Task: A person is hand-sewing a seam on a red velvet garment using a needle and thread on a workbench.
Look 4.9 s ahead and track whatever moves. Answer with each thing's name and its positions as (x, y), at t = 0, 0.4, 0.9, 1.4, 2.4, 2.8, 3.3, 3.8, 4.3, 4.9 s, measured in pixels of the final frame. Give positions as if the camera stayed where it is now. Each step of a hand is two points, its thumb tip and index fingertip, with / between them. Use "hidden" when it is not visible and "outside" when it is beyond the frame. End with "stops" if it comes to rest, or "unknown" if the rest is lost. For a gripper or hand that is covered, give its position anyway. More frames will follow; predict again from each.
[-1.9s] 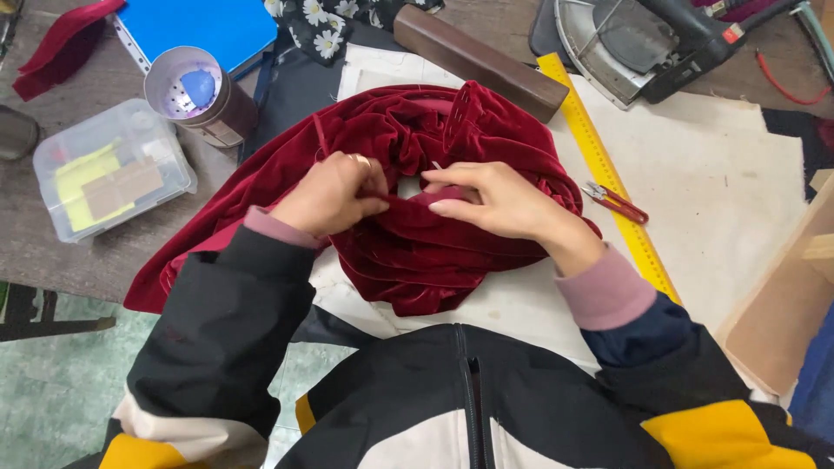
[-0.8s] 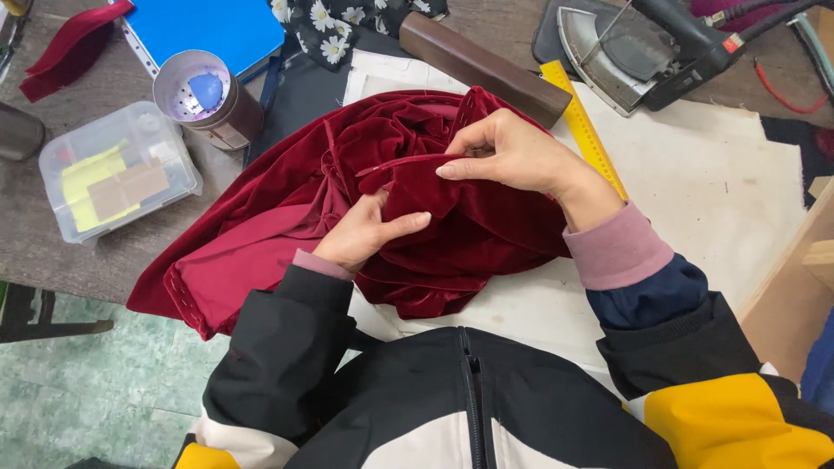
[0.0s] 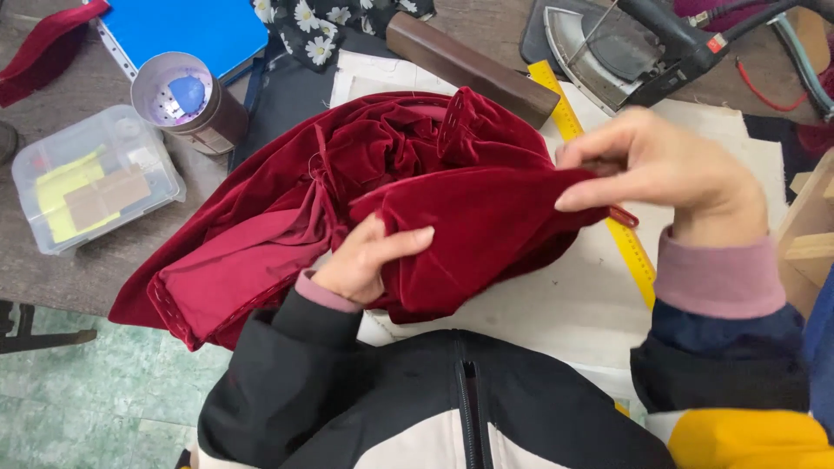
red velvet garment: (371, 208) (367, 208) (370, 207) (375, 203) (385, 202) (383, 203) (381, 202) (391, 203) (387, 203) (383, 202)
left hand: (427, 226)/(444, 202) (416, 206)/(418, 212) (441, 225)/(441, 224) (430, 218)/(430, 223) (416, 176)/(415, 160) (424, 213)/(419, 181) (435, 227)/(438, 193) (455, 239)/(454, 183) (444, 231)/(447, 195) (440, 223)/(441, 206)
right hand: (540, 200)/(565, 200) (496, 185)/(492, 178) (489, 171)/(487, 149) (533, 178)/(513, 158) (548, 183)/(535, 175) (500, 165)/(494, 168) (483, 180)/(483, 185) (496, 164)/(492, 178) (483, 151)/(482, 163) (456, 160)/(453, 166)

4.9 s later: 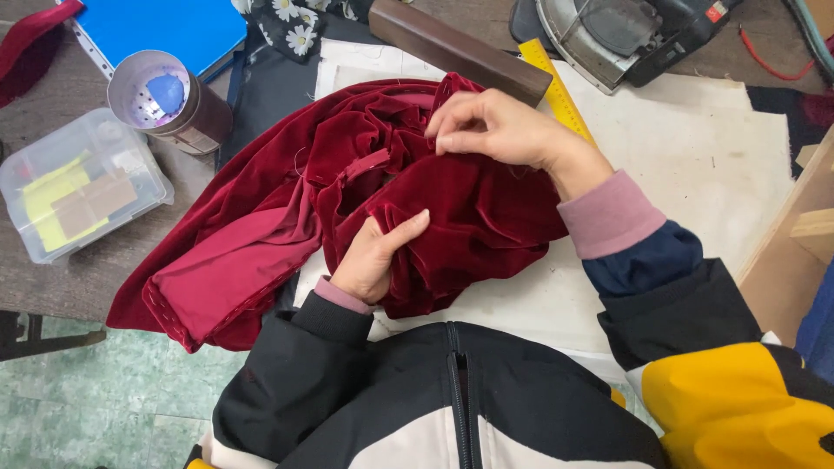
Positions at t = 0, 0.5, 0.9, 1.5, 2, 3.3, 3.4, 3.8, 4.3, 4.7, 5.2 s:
sewing needle with thread: hidden (478, 181) (463, 227) (459, 229) (458, 232) (460, 237) stops
left hand: (426, 218)/(429, 200) (440, 220)/(416, 237) (442, 221)/(419, 238) (433, 221)/(421, 227) (436, 224)/(425, 208) (443, 226)/(429, 216) (445, 227)/(430, 216) (436, 222)/(421, 215) (442, 216)/(426, 212) (433, 215)/(419, 212) (440, 215)/(424, 210)
right hand: (441, 152)/(438, 158) (484, 198)/(479, 198) (479, 238)/(474, 236) (476, 240)/(464, 235) (479, 242)/(467, 239) (474, 245)/(462, 243) (474, 245)/(463, 243) (474, 245)/(461, 242) (481, 248)/(470, 248) stops

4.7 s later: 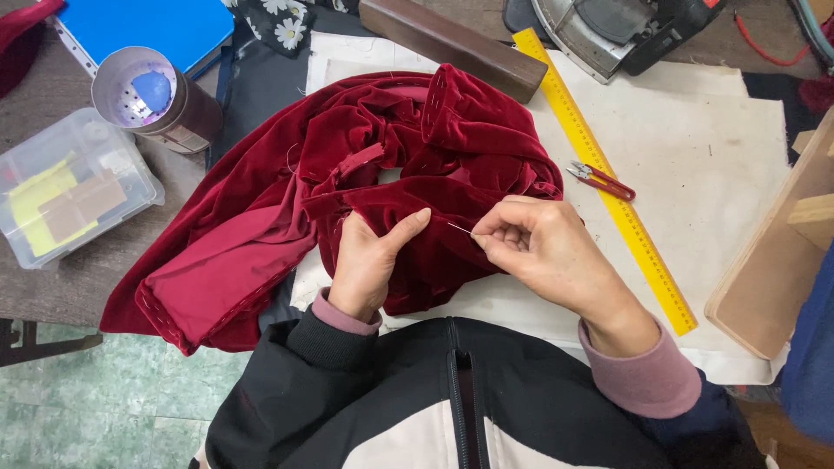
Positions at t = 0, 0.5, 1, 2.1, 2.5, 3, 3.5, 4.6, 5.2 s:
red velvet garment: (361, 197) (360, 197) (362, 197) (385, 168) (379, 200) (375, 203) (376, 202) (352, 198) (350, 205)
sewing needle with thread: (460, 228) (459, 234) (461, 235) hidden hidden hidden hidden (440, 210) (440, 227)
left hand: (430, 211)/(416, 208) (438, 211)/(420, 206) (463, 228)/(444, 222) (379, 114)/(374, 101) (443, 229)/(455, 219) (446, 255)/(452, 247) (457, 252)/(453, 252) (401, 201)/(393, 192) (410, 212)/(396, 197)
right hand: (485, 244)/(474, 244) (483, 247)/(470, 248) (472, 245)/(466, 248) (498, 69)/(497, 78) (578, 162)/(575, 164) (585, 189)/(582, 190) (602, 197)/(596, 198) (461, 218)/(454, 212) (464, 232)/(462, 240)

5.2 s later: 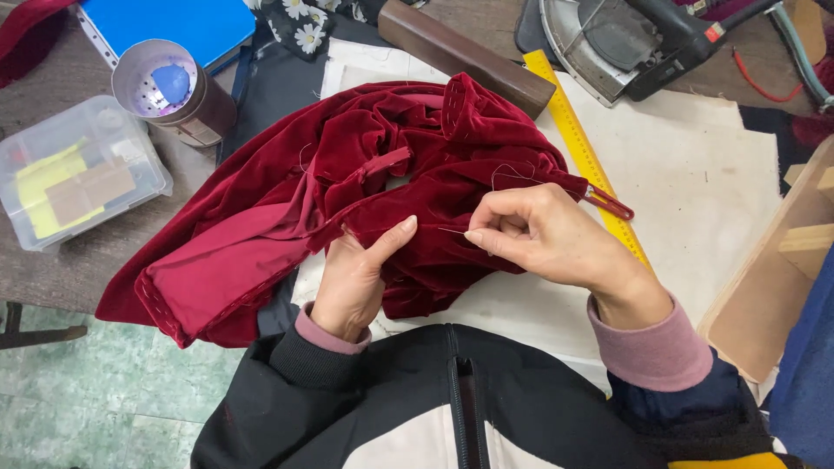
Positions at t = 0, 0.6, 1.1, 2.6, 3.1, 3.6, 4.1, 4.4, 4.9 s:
sewing needle with thread: (452, 231) (459, 240) (457, 241) (466, 136) (440, 117) (447, 179) (454, 237) (456, 238) (443, 239)
left hand: (423, 215)/(409, 201) (434, 230)/(421, 219) (432, 228)/(419, 220) (450, 224)/(447, 196) (449, 247)/(440, 199) (438, 241)/(437, 231) (432, 240)/(431, 225) (438, 239)/(435, 222) (450, 237)/(434, 226)
right hand: (475, 237)/(473, 245) (481, 242)/(482, 252) (483, 246)/(487, 257) (478, 145)/(470, 157) (446, 122)/(456, 139) (460, 193)/(466, 197) (483, 241)/(487, 250) (483, 239)/(486, 251) (458, 241)/(463, 251)

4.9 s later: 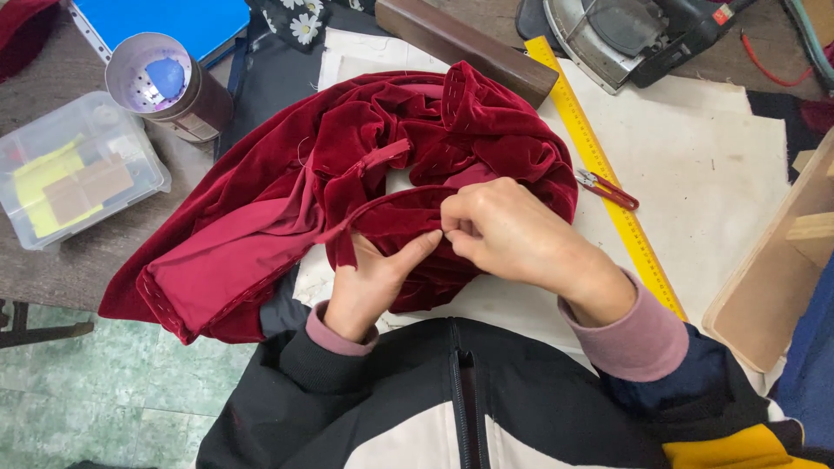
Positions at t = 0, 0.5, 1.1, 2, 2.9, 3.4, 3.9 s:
sewing needle with thread: (443, 232) (458, 235) (464, 242) (469, 245) (453, 242) (465, 232) (466, 238)
left hand: (449, 230)/(433, 219) (452, 224)/(437, 222) (465, 230)/(442, 222) (458, 231)/(441, 220) (462, 218)/(447, 214) (441, 220)/(433, 221) (441, 232)/(434, 238)
right hand: (458, 234)/(463, 244) (474, 241)/(474, 248) (479, 248)/(480, 253) (481, 253)/(481, 253) (459, 249)/(462, 247) (475, 235)/(481, 236) (481, 242)/(488, 241)

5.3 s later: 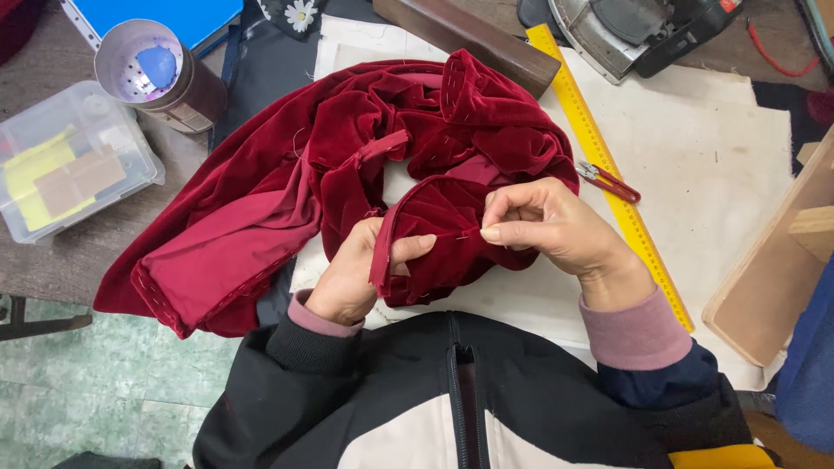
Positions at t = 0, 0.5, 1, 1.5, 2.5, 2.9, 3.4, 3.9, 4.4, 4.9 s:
sewing needle with thread: (467, 233) (464, 233) (442, 224) (436, 221) (457, 210) (606, 118) (651, 108) (728, 105) hidden hidden
left hand: (442, 233)/(436, 243) (446, 240)/(431, 255) (437, 224)/(422, 242) (437, 224)/(422, 242) (417, 233)/(404, 226) (396, 221)/(405, 210) (385, 214)/(401, 207) (389, 231)/(397, 214) (392, 234)/(403, 214) (392, 233)/(402, 208)
right hand: (483, 239)/(489, 240) (477, 239)/(483, 237) (453, 224)/(442, 209) (443, 214)/(439, 218) (462, 205)/(460, 212) (613, 112)/(618, 119) (662, 102)/(664, 107) (705, 113)/(711, 120) (700, 128)/(705, 134) (702, 134)/(708, 142)

